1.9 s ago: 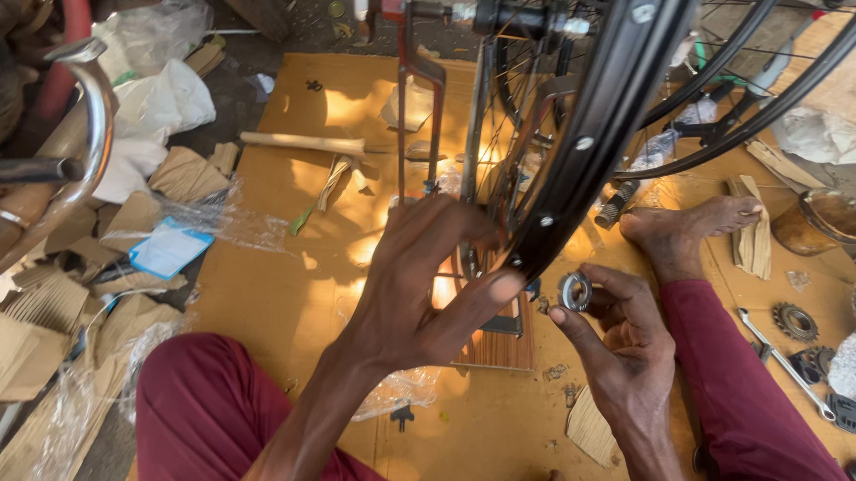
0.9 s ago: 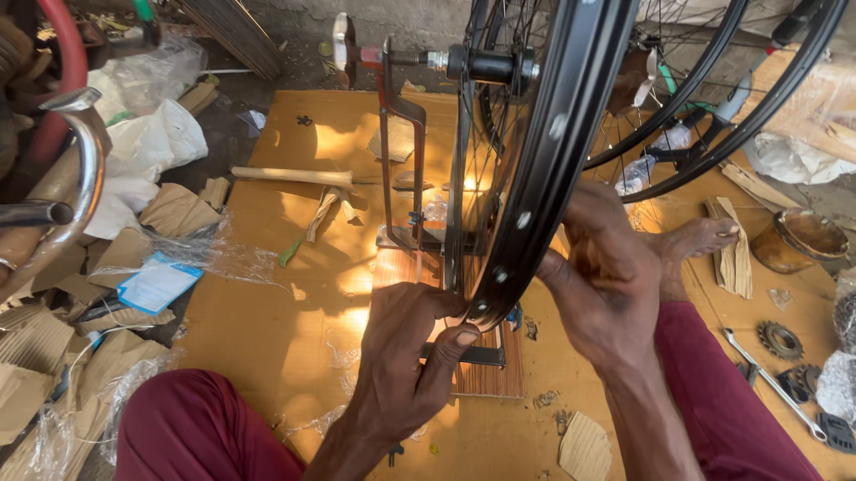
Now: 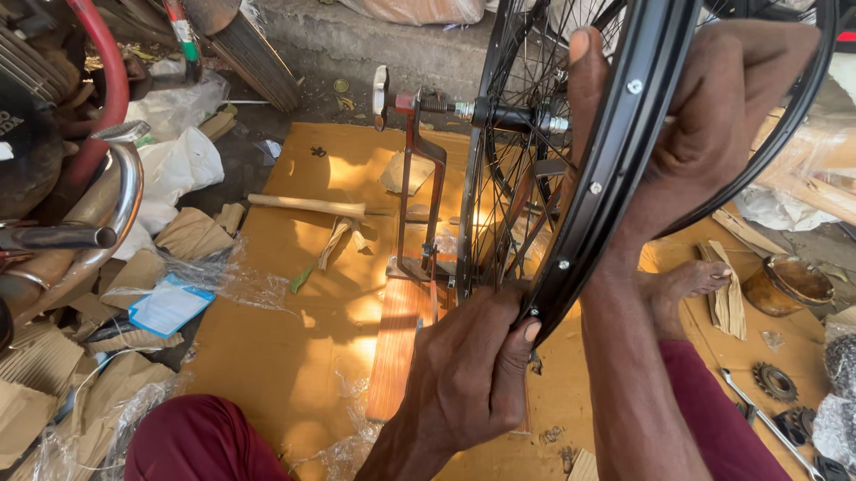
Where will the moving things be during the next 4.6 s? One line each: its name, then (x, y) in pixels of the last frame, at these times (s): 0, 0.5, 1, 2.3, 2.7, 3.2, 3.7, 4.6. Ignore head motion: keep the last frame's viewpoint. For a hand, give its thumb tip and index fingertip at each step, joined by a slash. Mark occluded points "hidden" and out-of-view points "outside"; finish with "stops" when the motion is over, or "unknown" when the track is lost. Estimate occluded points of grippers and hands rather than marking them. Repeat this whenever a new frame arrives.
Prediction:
black spoked bicycle wheel: (613, 147) (606, 157) (607, 151) (602, 162) (599, 158) (601, 150) (603, 145) (602, 155)
round silver spoke wrench: (573, 113) (587, 107) (574, 123) hidden (574, 106) (576, 119) (577, 131) hidden
left hand: (525, 317)/(527, 290) (527, 317)/(527, 301) (530, 318)/(529, 289) (539, 300)/(531, 298) (534, 301)/(534, 260) (531, 307)/(536, 262) (523, 315)/(531, 274) (531, 299)/(535, 255)
right hand: (587, 80)/(637, 113) (562, 104)/(596, 116) (609, 141)/(584, 110) (569, 151)/(622, 146) (578, 141)/(578, 102) (599, 170)/(658, 111) (577, 169)/(597, 129) (552, 76)/(624, 121)

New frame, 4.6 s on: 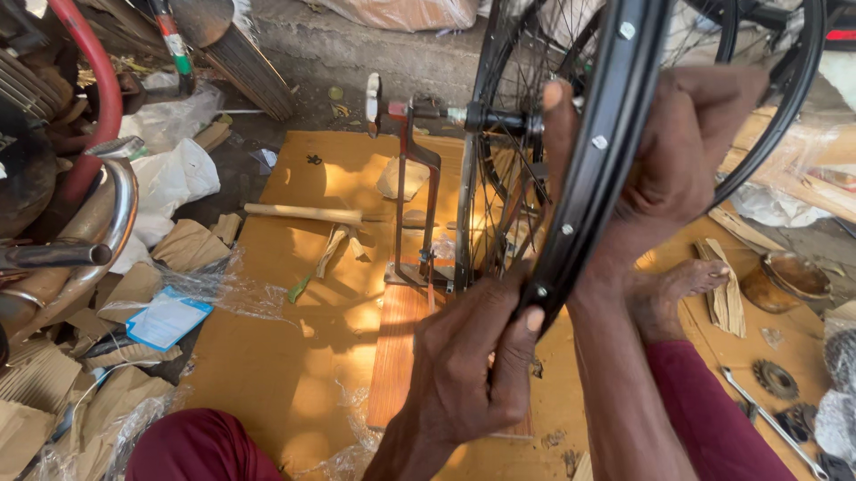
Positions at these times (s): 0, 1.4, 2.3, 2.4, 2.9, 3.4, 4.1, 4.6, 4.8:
black spoked bicycle wheel: (594, 160) (604, 157) (593, 158) (600, 155) (606, 156) (606, 155) (598, 154) (604, 154) (609, 146)
round silver spoke wrench: hidden (571, 132) (568, 142) (568, 143) (567, 164) (573, 141) (575, 131) (577, 125) (577, 123)
left hand: (528, 305)/(531, 261) (530, 315)/(533, 275) (553, 284)/(523, 228) (554, 308)/(516, 245) (537, 305)/(538, 281) (536, 306)/(538, 284) (539, 306)/(531, 269) (533, 306)/(535, 274) (531, 312)/(534, 278)
right hand: (542, 84)/(614, 127) (590, 170)/(575, 114) (594, 107)/(630, 111) (581, 153)/(597, 135) (560, 171)/(580, 141) (571, 180)/(627, 184) (583, 171)/(602, 124) (580, 117)/(582, 96) (536, 112)/(605, 136)

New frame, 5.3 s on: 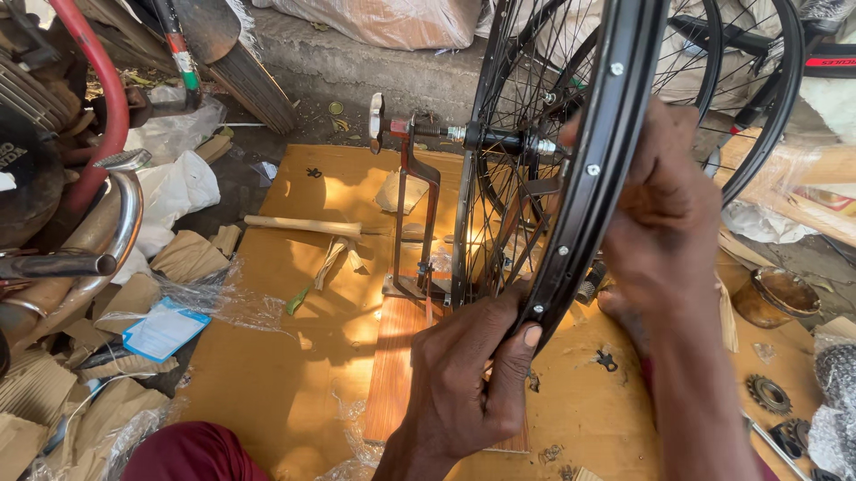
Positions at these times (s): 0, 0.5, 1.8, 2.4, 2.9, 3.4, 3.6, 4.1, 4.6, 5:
round silver spoke wrench: hidden hidden hidden (553, 152) (552, 171) (551, 190) (552, 186) (554, 179) (562, 159) (593, 183)
left hand: (527, 325)/(527, 289) (541, 322)/(524, 270) (527, 318)/(526, 307) (537, 310)/(534, 294) (532, 314)/(532, 305) (527, 313)/(526, 308) (539, 308)/(535, 288) (538, 305)/(531, 299) (536, 313)/(533, 303) (529, 311)/(524, 312)
right hand: (531, 187)/(567, 175) (576, 168)/(600, 129) (549, 203)/(594, 224) (593, 167)/(567, 151) (530, 140)/(591, 180) (523, 190)/(573, 206) (558, 190)/(599, 189) (562, 174)/(548, 146) (529, 167)/(592, 194) (537, 204)/(583, 231)

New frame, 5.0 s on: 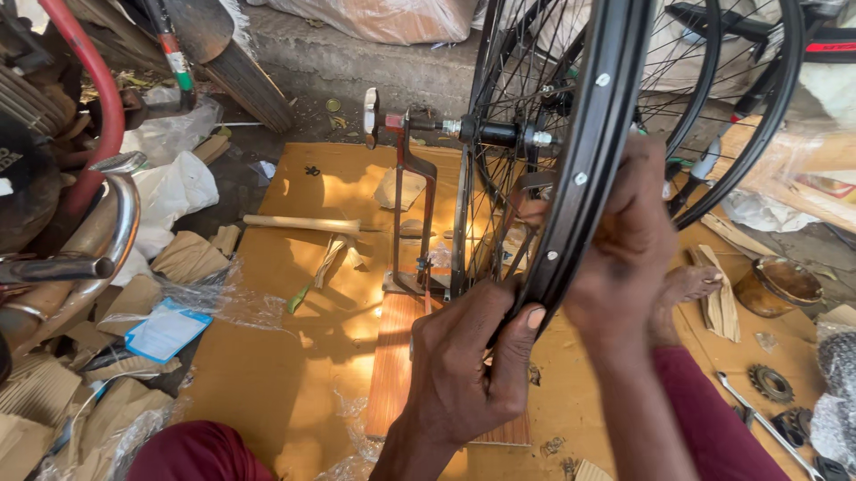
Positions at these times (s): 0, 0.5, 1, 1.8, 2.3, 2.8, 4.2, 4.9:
black spoked bicycle wheel: (584, 163) (587, 159) (580, 166) (554, 200) (543, 197) (545, 191) (570, 167) (590, 153)
round silver spoke wrench: (589, 175) (628, 204) (576, 294) (512, 426) (569, 377) (569, 368) (538, 156) (551, 161)
left hand: (528, 306)/(522, 306) (539, 306)/(527, 270) (527, 300)/(534, 299) (520, 311)/(518, 294) (511, 307)/(509, 307) (511, 309)/(512, 301) (521, 312)/(518, 328) (545, 287)/(519, 283)
right hand: (534, 198)/(580, 224) (578, 177)/(605, 162) (579, 266)/(578, 234) (514, 452)/(517, 397) (556, 411)/(584, 346) (558, 397)/(585, 343) (563, 151)/(568, 147) (541, 174)/(575, 136)

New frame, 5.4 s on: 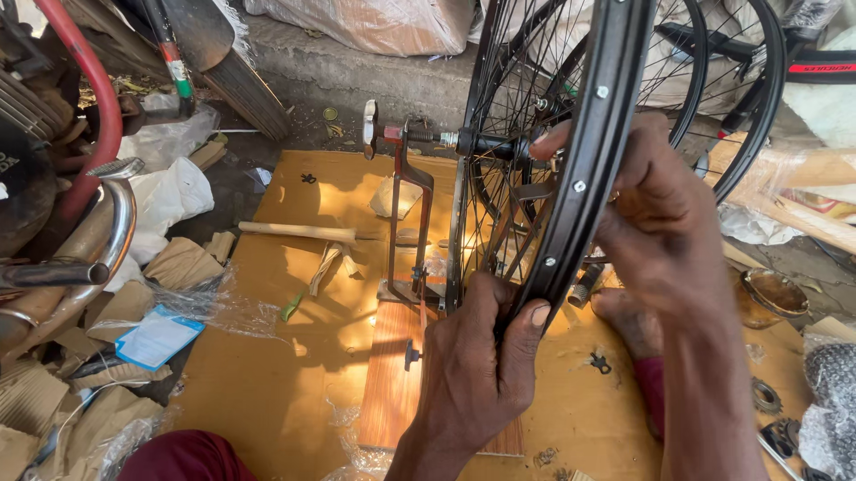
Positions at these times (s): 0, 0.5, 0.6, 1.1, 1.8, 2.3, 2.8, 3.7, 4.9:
round silver spoke wrench: (549, 159) (554, 142) (554, 140) (554, 133) hidden hidden (535, 179) (542, 179) hidden
left hand: (538, 303)/(513, 312) (544, 303)/(502, 269) (550, 299)/(519, 292) (539, 294)/(526, 300) (591, 186)/(556, 125) (514, 268)/(497, 213) (524, 307)/(515, 264) (532, 306)/(521, 300) (527, 309)/(523, 301)
right hand: (560, 201)/(600, 207) (558, 164)/(625, 127) (545, 154)/(622, 78) (572, 121)/(610, 123) (606, 157)/(609, 131) (579, 209)/(574, 184) (547, 171)/(546, 158) (515, 191)/(551, 173) (571, 150)/(537, 138)

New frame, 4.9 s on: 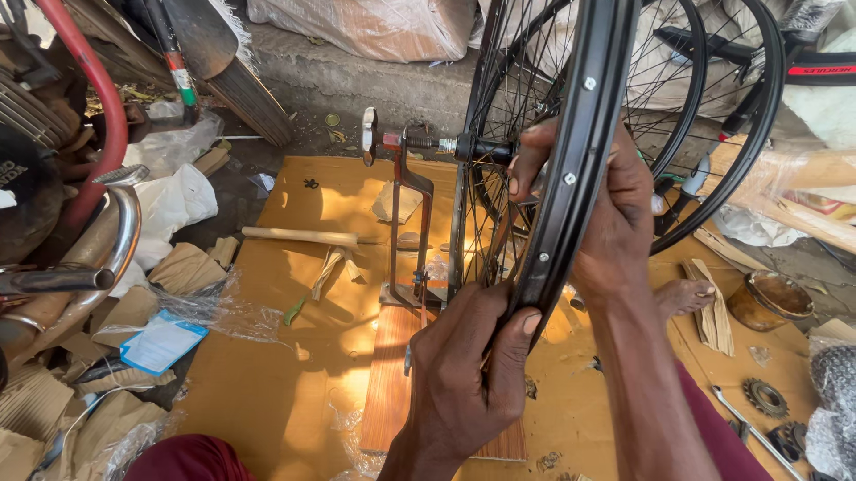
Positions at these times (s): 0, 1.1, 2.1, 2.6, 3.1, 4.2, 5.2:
black spoked bicycle wheel: (572, 167) (578, 175) (578, 177) (569, 223) (567, 250) (525, 261) (519, 262)
round silver spoke wrench: hidden (615, 181) (545, 180) (541, 336) (539, 421) (475, 467) (472, 469)
left hand: (527, 312)/(523, 304) (541, 312)/(513, 273) (526, 314)/(510, 334) (506, 328)/(492, 343) (424, 278)/(448, 288) (527, 320)/(479, 326) (518, 332)/(476, 339)
right hand: (569, 154)/(535, 142) (551, 219)/(586, 201) (507, 189)/(574, 226) (585, 207)/(599, 212) (538, 430)/(542, 429) outside outside/(479, 480)

